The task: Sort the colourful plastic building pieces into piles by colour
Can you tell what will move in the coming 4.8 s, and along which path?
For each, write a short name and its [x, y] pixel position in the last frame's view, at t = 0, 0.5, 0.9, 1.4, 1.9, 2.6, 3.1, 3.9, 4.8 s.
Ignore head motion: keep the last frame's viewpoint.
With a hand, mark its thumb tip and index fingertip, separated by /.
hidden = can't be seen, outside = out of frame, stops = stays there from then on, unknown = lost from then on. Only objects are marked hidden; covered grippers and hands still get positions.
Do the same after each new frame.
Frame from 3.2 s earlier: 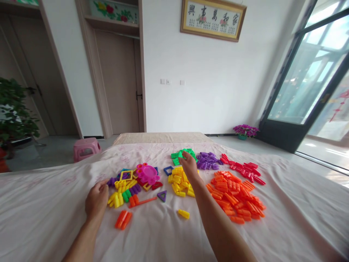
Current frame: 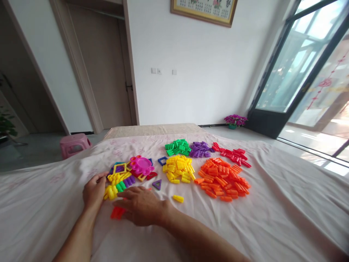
orange double-peg block: [118, 213] [143, 188] [200, 162] hidden hidden hidden hidden hidden hidden
green peg block: [121, 187] [121, 187] [121, 187] [121, 187] [119, 187] [173, 147] hidden hidden hidden
right hand: [122, 216]/[115, 206] [141, 196]/[143, 187] [198, 165]/[200, 161] [172, 176]/[168, 175] [121, 192]/[118, 186] [173, 151]/[174, 144] [117, 196]/[114, 184] [178, 158]/[176, 157] [121, 200]/[118, 184]

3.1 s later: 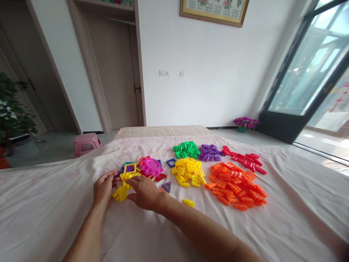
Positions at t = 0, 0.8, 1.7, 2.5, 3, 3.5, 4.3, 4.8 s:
yellow triple-peg block: [123, 192] [123, 192] [123, 192] [123, 192] [123, 192] [144, 184] hidden hidden
yellow peg block: hidden [121, 201] [121, 201] [121, 201] [121, 201] [121, 201] [121, 201] [138, 194]
right hand: [128, 197]/[126, 184] [189, 161]/[187, 160] [133, 201]/[130, 185] [185, 166]/[182, 155] [144, 186]/[138, 179] [145, 189]/[142, 180] [123, 213]/[118, 197] [140, 198]/[133, 190]

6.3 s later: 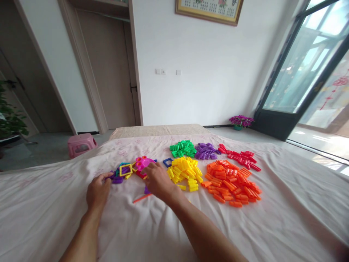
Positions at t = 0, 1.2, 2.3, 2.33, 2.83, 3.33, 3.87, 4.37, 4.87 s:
small purple peg block: hidden hidden hidden hidden [138, 186] [200, 149] hidden hidden hidden
yellow square frame: [126, 170] [126, 170] [126, 170] [126, 170] [127, 172] [122, 171] [110, 172] [110, 175] hidden
left hand: [110, 179]/[112, 175] [114, 179]/[115, 174] [113, 178]/[119, 175] [113, 178]/[119, 175] [123, 178]/[122, 168] [117, 174]/[116, 172] [107, 178]/[106, 173] [107, 177]/[107, 175] unknown
right hand: [148, 179]/[142, 175] [174, 163]/[174, 162] [119, 194]/[121, 185] [117, 195]/[120, 185] [135, 192]/[139, 185] [197, 150]/[199, 147] [129, 179]/[126, 173] [138, 172]/[134, 165] [196, 151]/[194, 146]

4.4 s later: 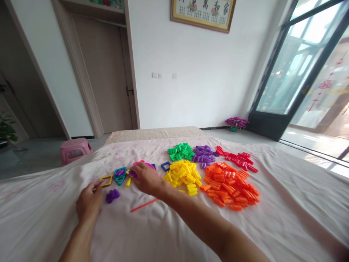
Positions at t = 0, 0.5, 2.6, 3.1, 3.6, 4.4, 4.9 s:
purple peg block: [112, 195] [112, 195] [112, 195] [108, 202] [166, 164] hidden hidden
yellow square frame: [106, 181] hidden [105, 181] [104, 182] [108, 180] [118, 179] [118, 179]
teal square and triangle frames: [120, 175] [120, 175] [120, 175] [120, 175] [120, 175] [126, 194] [122, 192]
right hand: [135, 178]/[131, 171] [194, 154]/[191, 148] [187, 152]/[183, 151] [113, 203]/[111, 201] [167, 166]/[163, 162] [137, 191]/[137, 186] [145, 197]/[141, 192]

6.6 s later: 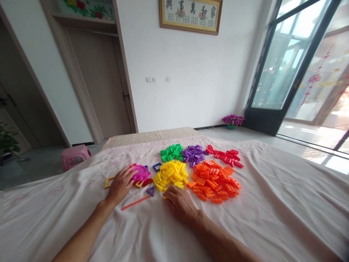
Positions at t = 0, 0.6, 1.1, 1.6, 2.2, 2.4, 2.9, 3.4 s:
pink round toy plate: [140, 173] [137, 159] [146, 157] stops
blue square frame: [157, 167] [157, 167] [157, 167] [157, 167] [156, 168] [156, 168] [153, 166] [142, 169]
left hand: [131, 179]/[137, 172] [133, 162]/[134, 161] [134, 159]/[134, 153] [113, 182]/[113, 180] [114, 181]/[115, 179] stops
right hand: [167, 199]/[162, 199] [168, 198]/[163, 203] [168, 198]/[165, 202] [158, 187]/[155, 182] [151, 163]/[151, 162] [157, 164]/[156, 162] [155, 169]/[155, 164] [145, 175]/[144, 169]

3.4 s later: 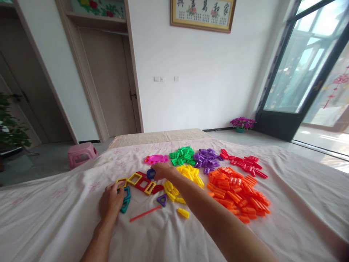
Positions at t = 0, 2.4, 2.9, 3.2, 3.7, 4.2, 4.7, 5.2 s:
blue square frame: [151, 173] [165, 169] stops
orange square frame: hidden [151, 170] [177, 167] [214, 176] [272, 191] stops
red square frame: [143, 184] [152, 183] [165, 187] [147, 185] [168, 191] [178, 202] [167, 180] [150, 178]
left hand: [122, 186]/[123, 183] [148, 181]/[147, 178] [164, 189]/[162, 186] [150, 187]/[146, 185] [168, 194]/[164, 190] [182, 204]/[177, 200] [148, 181]/[148, 181] [114, 187]/[114, 186]
right hand: [154, 180]/[153, 173] [152, 172]/[149, 171] [176, 174]/[175, 164] unknown

